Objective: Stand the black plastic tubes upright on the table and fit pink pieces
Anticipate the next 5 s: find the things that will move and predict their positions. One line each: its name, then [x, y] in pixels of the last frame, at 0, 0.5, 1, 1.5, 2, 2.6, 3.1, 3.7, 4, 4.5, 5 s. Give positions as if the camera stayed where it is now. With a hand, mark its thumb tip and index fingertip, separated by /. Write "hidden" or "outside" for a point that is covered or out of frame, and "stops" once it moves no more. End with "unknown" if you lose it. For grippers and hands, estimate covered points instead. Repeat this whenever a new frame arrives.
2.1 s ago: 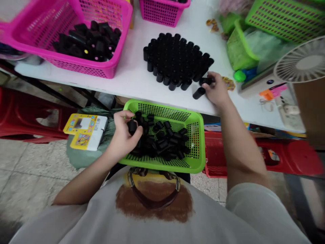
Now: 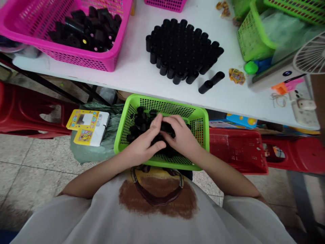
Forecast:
black plastic tube: [167, 128] [195, 88] stops
black plastic tube: hidden hidden hidden [177, 126] [172, 139] [213, 95] [209, 93] stops
black plastic tube: hidden hidden hidden hidden hidden hidden hidden [169, 129] [163, 132] [179, 90] [180, 87]
left hand: [166, 142]/[164, 115] [150, 123]/[155, 113] [153, 123]/[157, 117] [160, 113]/[153, 113] [162, 133]/[160, 128] [149, 121]/[145, 125] [138, 116]/[138, 122] [144, 121]/[138, 129] [156, 131]/[147, 132] [143, 126]/[133, 112] [145, 137]/[138, 131]
right hand: [163, 129]/[159, 119] [192, 95]/[197, 83] [157, 128]/[154, 124] [171, 132]/[175, 117] [166, 140]/[165, 127] [205, 95]/[215, 83] [165, 132]/[161, 130] [167, 137]/[164, 118] [162, 141]/[158, 123] [173, 98]/[176, 85] [156, 129]/[158, 126]

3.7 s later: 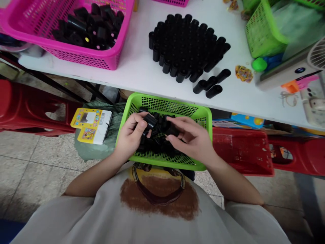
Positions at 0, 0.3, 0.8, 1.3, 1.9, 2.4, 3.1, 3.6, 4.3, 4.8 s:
black plastic tube: [172, 129] [166, 132] [183, 89] [183, 85] stops
black plastic tube: hidden hidden hidden hidden [157, 131] [165, 138] [225, 91] stops
black plastic tube: hidden hidden hidden hidden hidden hidden hidden hidden [174, 125] [166, 136]
left hand: [147, 120]/[140, 128] [158, 131]/[150, 131] [145, 125]/[136, 111] [147, 136]/[140, 130] [150, 135]/[148, 127] [162, 139]/[158, 112] [162, 126]/[164, 113] [160, 116]/[162, 115] [165, 128]/[151, 126] [158, 134]/[157, 132]
right hand: [169, 137]/[166, 118] [164, 141]/[160, 123] [176, 97]/[179, 83] [159, 128]/[160, 125] [159, 135]/[155, 126] [160, 140]/[153, 130] [221, 103]/[241, 83] [171, 120]/[162, 115] [167, 131]/[167, 120] [164, 142]/[156, 130]

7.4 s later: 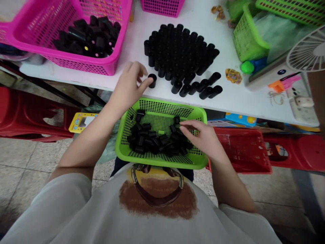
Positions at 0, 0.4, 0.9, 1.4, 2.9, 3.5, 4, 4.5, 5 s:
black plastic tube: [214, 78] [214, 78] [214, 78] [214, 78] [214, 78] [213, 78] [209, 75] [213, 72] [213, 72]
black plastic tube: [206, 93] [206, 93] [206, 93] [206, 93] [206, 93] [204, 92] [197, 85] stops
black plastic tube: [216, 91] [216, 91] [216, 91] [216, 91] [216, 91] [209, 87] [205, 84] [207, 82] [207, 82]
black plastic tube: [152, 81] [153, 80] [153, 80] [153, 80] [153, 80] [153, 80] [161, 80] stops
black plastic tube: hidden hidden [175, 136] [186, 109] [164, 126] [145, 76] [154, 75] stops
left hand: [152, 87]/[149, 78] [144, 120]/[147, 120] [169, 130]/[171, 118] [156, 102]/[150, 87] [164, 129]/[167, 117] [165, 89]/[152, 51] [169, 95]/[155, 53] [140, 137]/[153, 121] [139, 118]/[146, 115]
right hand: [181, 128]/[178, 125] [184, 125]/[181, 122] [168, 135]/[165, 124] [176, 120]/[174, 102] [183, 135]/[189, 115] [183, 100]/[210, 71] [188, 92]/[204, 67] [177, 139]/[172, 130] [171, 141]/[167, 132]

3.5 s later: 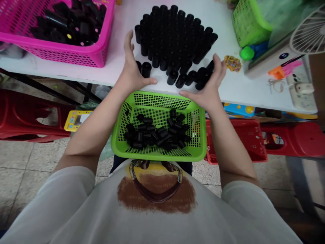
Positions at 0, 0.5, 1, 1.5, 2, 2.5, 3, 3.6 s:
black plastic tube: [202, 83] [194, 76] stops
black plastic tube: [146, 70] [156, 71] stops
black plastic tube: [138, 68] [147, 66] stops
left hand: [160, 81]/[143, 38] [165, 87]/[147, 40] [138, 133]/[149, 116] [134, 114]/[142, 110] [131, 128]/[131, 121] [129, 144]/[135, 131] [141, 142]/[142, 136] [141, 135]/[144, 134]
right hand: [180, 92]/[207, 58] [184, 83]/[201, 54] [175, 133]/[170, 124] [169, 135]/[164, 126] [186, 118]/[183, 114] [187, 121]/[187, 114] [194, 119]/[190, 115] [182, 131]/[178, 130]

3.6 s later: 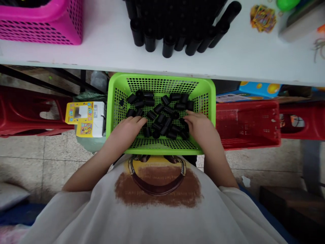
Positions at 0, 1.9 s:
green plastic basket: [161, 115] [156, 119]
left hand: [140, 127]/[143, 125] [142, 99]/[139, 91]
right hand: [186, 120]/[181, 119] [204, 114]/[202, 106]

